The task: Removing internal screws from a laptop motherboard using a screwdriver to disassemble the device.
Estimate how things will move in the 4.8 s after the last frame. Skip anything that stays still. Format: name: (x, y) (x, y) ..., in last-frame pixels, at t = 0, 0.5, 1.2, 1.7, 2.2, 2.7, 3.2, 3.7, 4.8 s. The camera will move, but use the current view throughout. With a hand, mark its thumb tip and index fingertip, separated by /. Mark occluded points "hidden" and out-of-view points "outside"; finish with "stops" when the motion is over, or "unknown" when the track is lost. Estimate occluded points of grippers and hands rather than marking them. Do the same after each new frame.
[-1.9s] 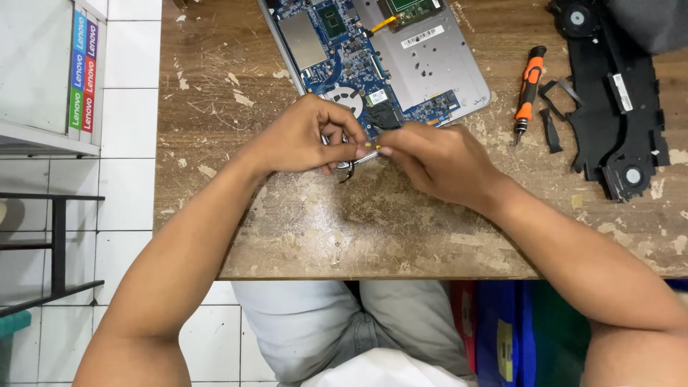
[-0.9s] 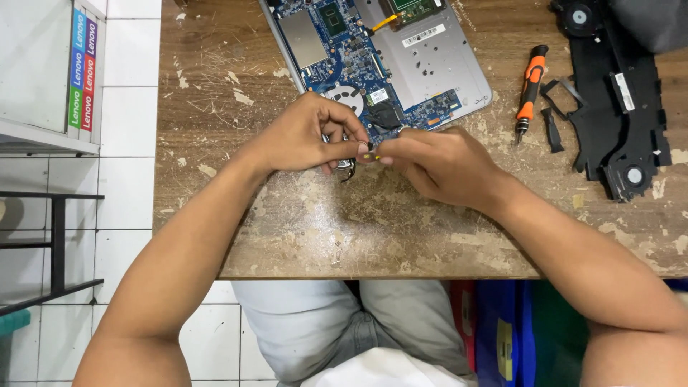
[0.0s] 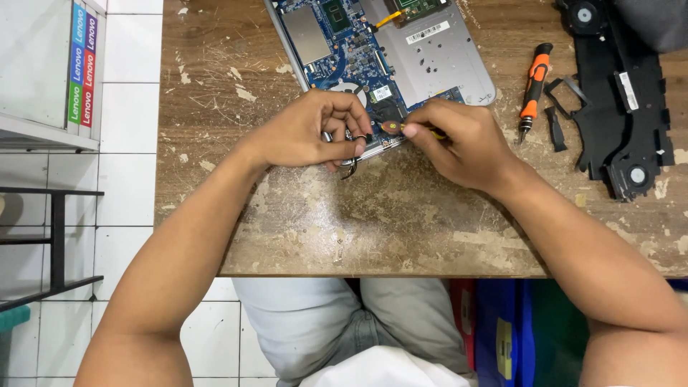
small yellow-handled brush: (403, 127) (379, 151) (375, 152) (377, 142) (376, 149) (376, 147) (375, 149) (382, 144) (378, 149)
left hand: (364, 151)/(370, 137) (365, 139)/(366, 144) (364, 135)/(367, 139) (361, 132)/(364, 138) (363, 131)/(365, 138) (362, 138)/(363, 141) stops
right hand: (405, 125)/(403, 128) (382, 157)/(391, 156) (379, 155)/(387, 156) (383, 148)/(395, 150) (383, 152)/(394, 157) stops

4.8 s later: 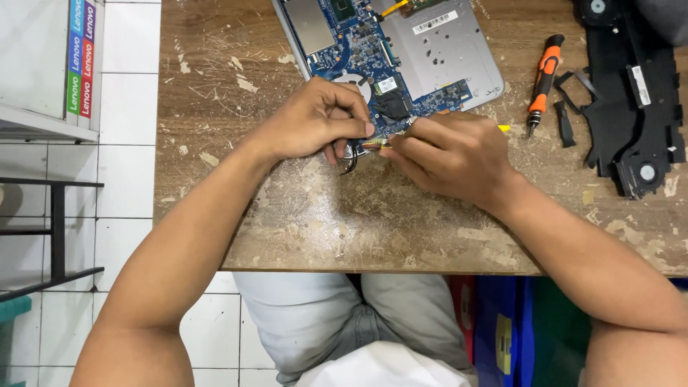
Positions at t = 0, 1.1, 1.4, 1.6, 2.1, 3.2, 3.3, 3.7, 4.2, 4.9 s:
small yellow-handled brush: (384, 143) (418, 123) (418, 125) (419, 127) (423, 127) (418, 118) (419, 118) (418, 119) (417, 114) (392, 127)
thin black laptop cable bundle: (351, 160) (340, 146) (317, 103) (320, 93) (329, 95) (335, 95) (335, 93) (320, 112) (336, 128) (343, 129)
left hand: (368, 131)/(368, 137) (349, 148)/(352, 139) (348, 123)/(336, 118) (354, 106)/(341, 104) (345, 80)/(339, 81) (339, 65)/(336, 66) (336, 62)/(335, 65) (317, 65)/(340, 67) (370, 168)/(371, 119) (381, 139)/(375, 138)
right hand: (387, 147)/(400, 151) (401, 123)/(418, 126) (401, 125)/(415, 127) (402, 128)/(416, 130) (401, 126)/(415, 128) (405, 116)/(413, 115) (407, 116)/(412, 114) (408, 116)/(415, 114) (416, 116)/(413, 108) (410, 125)/(397, 124)

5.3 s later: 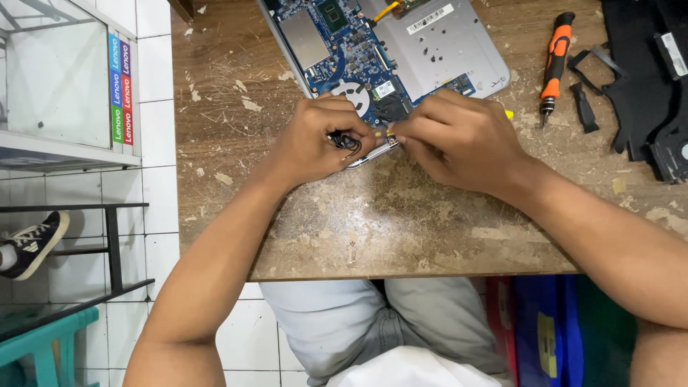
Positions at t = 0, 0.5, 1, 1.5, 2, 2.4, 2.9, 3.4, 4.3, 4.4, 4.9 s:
small yellow-handled brush: (389, 133) (401, 114) (401, 117) (396, 130) (395, 129) (395, 126) (394, 134) (394, 133) (397, 120) stops
right hand: (403, 130)/(396, 133) (420, 111)/(410, 117) (412, 114)/(410, 118) (402, 128)/(405, 127) (403, 129)/(400, 127) (403, 126)/(400, 123) (403, 132)/(400, 134) (404, 134)/(399, 135) (406, 122)/(404, 123) (409, 115)/(406, 115) (408, 116)/(403, 117)

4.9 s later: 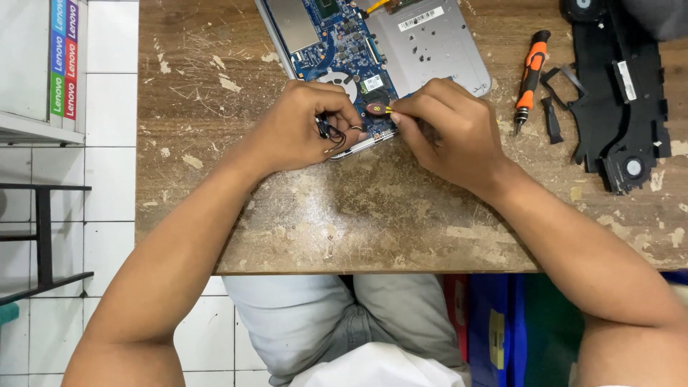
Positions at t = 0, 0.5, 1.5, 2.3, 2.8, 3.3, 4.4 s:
small yellow-handled brush: (388, 110) (380, 140) (384, 129) (374, 145) (379, 140) (382, 137) (380, 130)
right hand: (397, 112)/(392, 113) (387, 141)/(387, 144) (389, 135)/(386, 136) (389, 146)/(385, 152) (391, 144)/(387, 148) (399, 137)/(393, 144) (392, 134)/(390, 139)

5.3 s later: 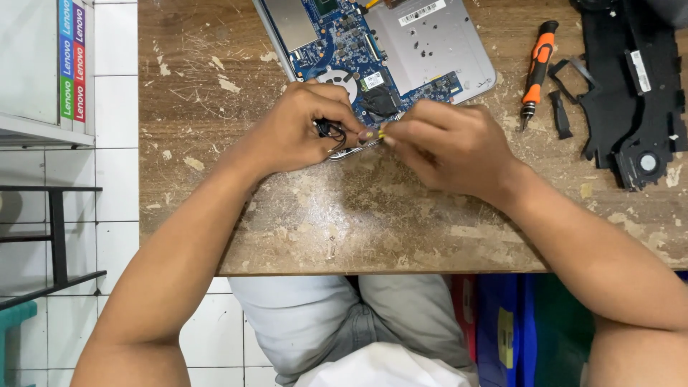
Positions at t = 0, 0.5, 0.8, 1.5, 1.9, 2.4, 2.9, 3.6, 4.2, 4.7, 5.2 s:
small yellow-handled brush: (381, 132) (378, 138) (368, 159) (371, 151) (368, 157) (366, 160) (364, 165) (370, 149) (377, 138) (376, 138) (373, 145)
right hand: (395, 138)/(389, 140) (399, 140)/(390, 148) (390, 154)/(385, 164) (394, 148)/(389, 158) (388, 152)/(383, 162) (387, 157)/(382, 166) (381, 160)/(376, 170) (386, 148)/(382, 156) (392, 141)/(388, 150) (390, 141)/(387, 149) (389, 145)/(385, 154)

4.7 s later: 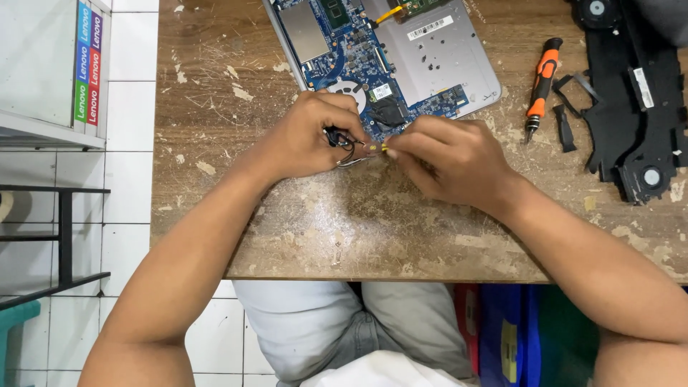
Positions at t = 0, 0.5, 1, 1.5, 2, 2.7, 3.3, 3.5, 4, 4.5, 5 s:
small yellow-handled brush: (384, 147) (381, 154) (381, 156) (384, 150) (389, 141) (376, 163) (377, 168) (389, 140) (386, 143) (386, 139) (386, 146)
right hand: (398, 150)/(394, 158) (397, 155)/(393, 163) (394, 158)/(391, 162) (402, 152)/(397, 158) (401, 147)/(399, 153) (387, 165)/(387, 172) (392, 164)/(387, 171) (400, 145)/(393, 147) (400, 146)/(392, 150) stops

